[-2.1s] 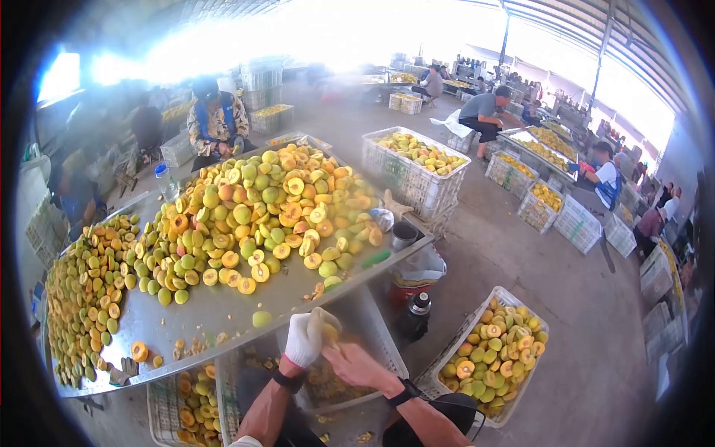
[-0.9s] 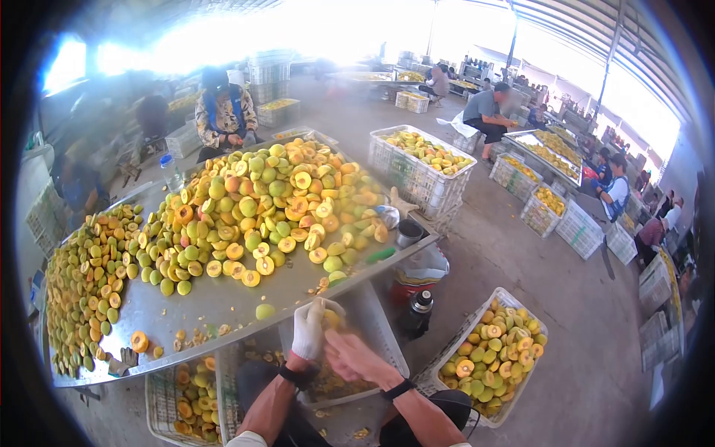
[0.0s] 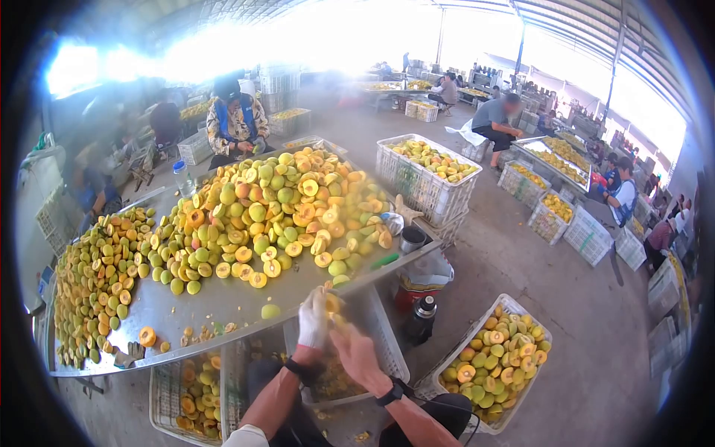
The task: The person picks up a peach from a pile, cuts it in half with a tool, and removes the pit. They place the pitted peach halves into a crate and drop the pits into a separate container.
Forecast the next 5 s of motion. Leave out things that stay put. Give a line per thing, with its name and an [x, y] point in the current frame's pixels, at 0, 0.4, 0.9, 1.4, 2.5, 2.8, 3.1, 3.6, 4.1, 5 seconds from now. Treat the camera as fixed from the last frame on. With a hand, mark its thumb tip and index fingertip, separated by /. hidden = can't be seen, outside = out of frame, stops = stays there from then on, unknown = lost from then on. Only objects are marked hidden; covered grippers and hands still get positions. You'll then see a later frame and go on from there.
wooden-handled pitting knife: [335, 320] [350, 328] [337, 328] [340, 327] [345, 316] [339, 315] [339, 314] [333, 326] [337, 333] [326, 334]
yellow peach half: [332, 304] [209, 336] hidden hidden hidden hidden hidden hidden hidden hidden
orange-fleshed peach half: [271, 268] [271, 268] [271, 268] [278, 267] [329, 305] [324, 304] [327, 303] [329, 314] [340, 316] hidden
left hand: [322, 290]/[334, 296] [205, 322]/[207, 326] [240, 288]/[237, 286] [281, 270]/[275, 260] [317, 288]/[338, 290] [313, 286]/[336, 290] [315, 286]/[336, 292] [318, 296]/[338, 309] [332, 294]/[352, 310] [221, 304]/[219, 301]
right hand: [333, 334]/[337, 329] [346, 334]/[358, 336] [335, 334]/[346, 334] [336, 331]/[350, 332] [338, 322]/[347, 322] [332, 321]/[343, 322] [333, 321]/[344, 322] [329, 336]/[336, 335] [336, 333]/[343, 356] [321, 338]/[328, 353]

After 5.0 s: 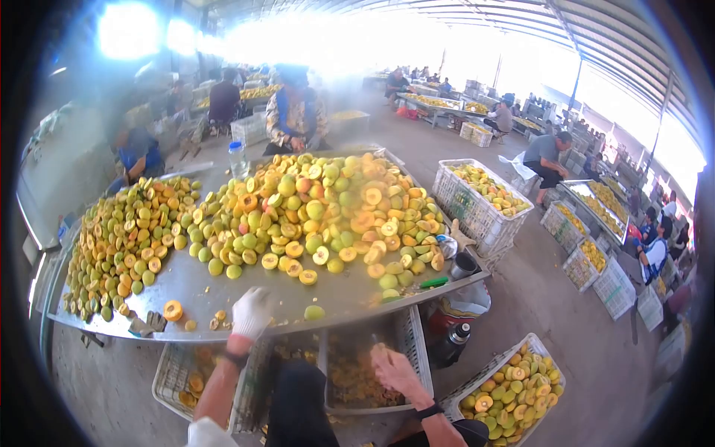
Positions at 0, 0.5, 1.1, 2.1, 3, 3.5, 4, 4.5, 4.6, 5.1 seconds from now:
wooden-handled pitting knife: [379, 348] [397, 329] [403, 328] [415, 332] [412, 333] [409, 333] [410, 331] [406, 336] [406, 335] [396, 335]
yellow peach half: [321, 256] [302, 257] [325, 257] [394, 318] [386, 321] [393, 321] stops
left hand: [269, 298]/[266, 294] [303, 261]/[300, 260] [334, 263]/[324, 251] [397, 298]/[411, 303] [373, 298]/[392, 304] [386, 295]/[406, 312] [380, 296]/[403, 312] [386, 296]/[407, 313] [387, 298]/[408, 314] [377, 301]/[400, 314]
right hand: [374, 351]/[375, 367] [391, 333]/[395, 346] [402, 335]/[408, 340] [414, 337]/[419, 340] [405, 342]/[416, 345] [401, 338]/[411, 341] [405, 336]/[414, 336] [401, 340]/[411, 341] [401, 340]/[411, 340] [389, 343]/[395, 341]

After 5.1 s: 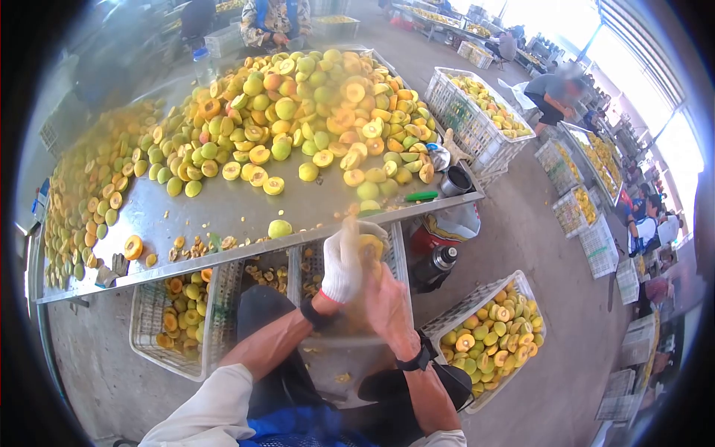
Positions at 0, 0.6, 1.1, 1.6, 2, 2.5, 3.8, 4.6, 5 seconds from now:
wooden-handled pitting knife: [373, 264] [369, 285] [370, 278] [376, 281] [357, 309] [363, 310] [358, 264] [357, 278] [330, 281]
yellow peach half: [370, 248] [375, 267] [379, 258] [262, 237] hidden hidden hidden hidden hidden
green-skinned peach half: [279, 229] [279, 229] [279, 229] [279, 229] [279, 229] [282, 227] [346, 248] [350, 261] [354, 245]
left hand: [349, 220]/[380, 237] [377, 238]/[385, 267] [369, 218]/[394, 250] [246, 200]/[275, 212] [198, 247]/[200, 243] [276, 235]/[295, 225] [334, 217]/[365, 233] [357, 231]/[368, 262] [349, 213]/[374, 239]
right hand: [364, 274]/[372, 272] [367, 286]/[376, 312] [369, 278]/[365, 304] [374, 295]/[391, 299] [359, 325]/[369, 322] [368, 327]/[373, 310] [348, 271]/[360, 273] [354, 286]/[352, 301] [336, 295]/[331, 307]

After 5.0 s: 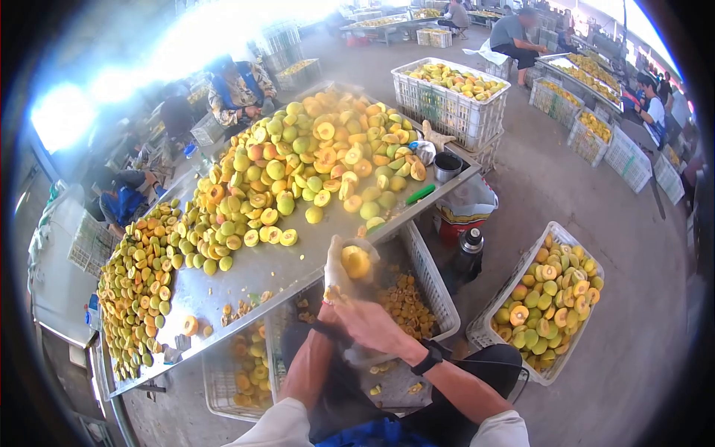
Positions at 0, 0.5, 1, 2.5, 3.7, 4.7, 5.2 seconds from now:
wooden-handled pitting knife: [335, 297] [376, 282] [365, 281] [365, 278] [375, 285] [361, 300] [364, 293]
green-skinned peach half: [355, 261] [241, 307] hidden hidden hidden hidden hidden
yellow peach half: [275, 235] [275, 235] [272, 235] [357, 266] [372, 256] hidden hidden
left hand: [335, 237]/[365, 249] [234, 288]/[246, 298] [275, 236]/[274, 232] [327, 247]/[360, 252] [333, 246]/[362, 257] [235, 282]/[235, 285] [266, 215]/[263, 213]
right hand: [340, 306]/[346, 319] [373, 294]/[373, 289] [361, 289]/[368, 285] [359, 285]/[372, 281] [381, 283]/[381, 312] [357, 306]/[372, 314] [358, 299]/[375, 307]

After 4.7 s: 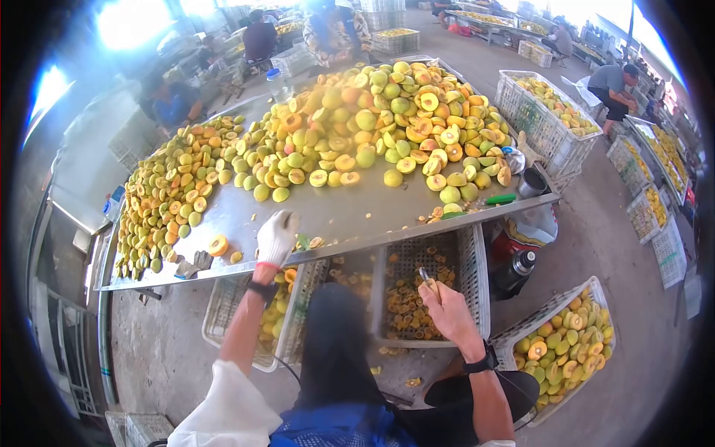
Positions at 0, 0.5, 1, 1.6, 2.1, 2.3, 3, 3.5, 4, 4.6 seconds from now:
wooden-handled pitting knife: [429, 283] [437, 276] [437, 282] [435, 280] [444, 265] [450, 257] [455, 250] [449, 260] [457, 257] [449, 264]
yellow-green peach half: [365, 158] [365, 158] [365, 158] [368, 155] [397, 176] [409, 194] [441, 239] [440, 246] [449, 241] [444, 248]
left hand: [292, 218]/[289, 221] [344, 161]/[340, 157] [354, 173]/[350, 160] [376, 167]/[365, 152] [390, 170]/[402, 169] [402, 189]/[417, 192] [431, 218]/[451, 223] [432, 220]/[444, 240] [433, 217]/[454, 235] [436, 218]/[451, 240]
right hand: [425, 287]/[432, 299] [431, 281]/[440, 294] [432, 288]/[440, 296] [432, 288]/[441, 295] [439, 275]/[446, 284] [445, 266]/[450, 275] [450, 257]/[462, 259] [443, 266]/[456, 267] [448, 262]/[459, 263] [446, 272]/[450, 268]

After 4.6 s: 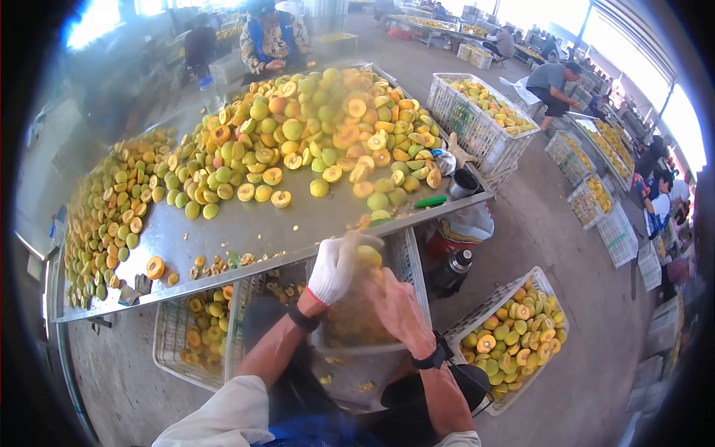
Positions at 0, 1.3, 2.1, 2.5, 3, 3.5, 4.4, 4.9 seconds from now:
wooden-handled pitting knife: [375, 275] [372, 282] [377, 292] [375, 290] [377, 288] [380, 277] [377, 302] [360, 310]
yellow-green peach half: [368, 259] [378, 268] [378, 279] [379, 280] [384, 276] [393, 265] hidden hidden
left hand: [355, 232]/[374, 252] [358, 243]/[383, 256] [374, 244]/[387, 272] [381, 255]/[386, 281] [382, 248]/[391, 273] [387, 233]/[401, 253] [208, 302]/[207, 297] [317, 211]/[315, 209]
right hand: [372, 283]/[377, 279] [369, 300]/[362, 284] [372, 295]/[372, 316] [375, 296]/[387, 327] [377, 292]/[382, 324] [372, 289]/[370, 302] [368, 323]/[379, 321] [359, 320]/[373, 319]

